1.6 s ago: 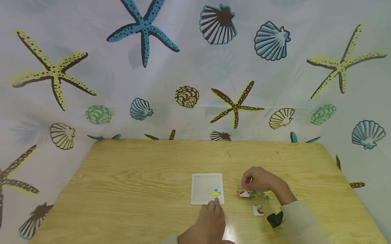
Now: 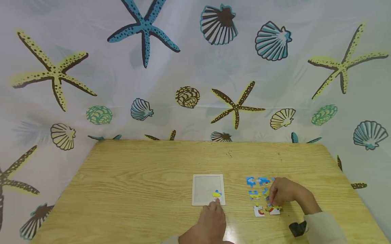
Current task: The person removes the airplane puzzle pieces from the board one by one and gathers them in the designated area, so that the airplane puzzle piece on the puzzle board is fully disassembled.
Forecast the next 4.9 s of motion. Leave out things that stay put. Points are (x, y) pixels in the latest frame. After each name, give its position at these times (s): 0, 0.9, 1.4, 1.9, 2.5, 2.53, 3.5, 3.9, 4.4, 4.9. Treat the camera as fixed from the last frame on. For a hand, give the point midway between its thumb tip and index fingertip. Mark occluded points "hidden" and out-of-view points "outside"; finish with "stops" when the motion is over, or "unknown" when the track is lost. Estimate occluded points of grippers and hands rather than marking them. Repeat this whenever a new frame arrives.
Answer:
white corner puzzle piece with yellow and blue pattern: (218, 196) (218, 196) (218, 196) (218, 196) (218, 196) (218, 196) (216, 196) (217, 196) (225, 192) (241, 192)
right hand: (255, 196) (255, 196) (254, 198) (234, 187) (209, 188) (208, 188) (206, 187) (207, 184) (213, 181) (224, 179)

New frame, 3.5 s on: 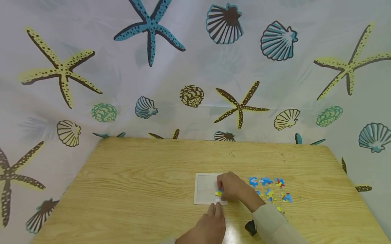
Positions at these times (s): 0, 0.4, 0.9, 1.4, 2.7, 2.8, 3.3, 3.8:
white corner puzzle piece with yellow and blue pattern: (219, 195) (219, 195) (228, 192) (243, 192) (289, 205) (291, 207) (292, 213) (290, 213)
right hand: (209, 186) (209, 183) (216, 180) (227, 178) (267, 190) (269, 192) (271, 196) (269, 197)

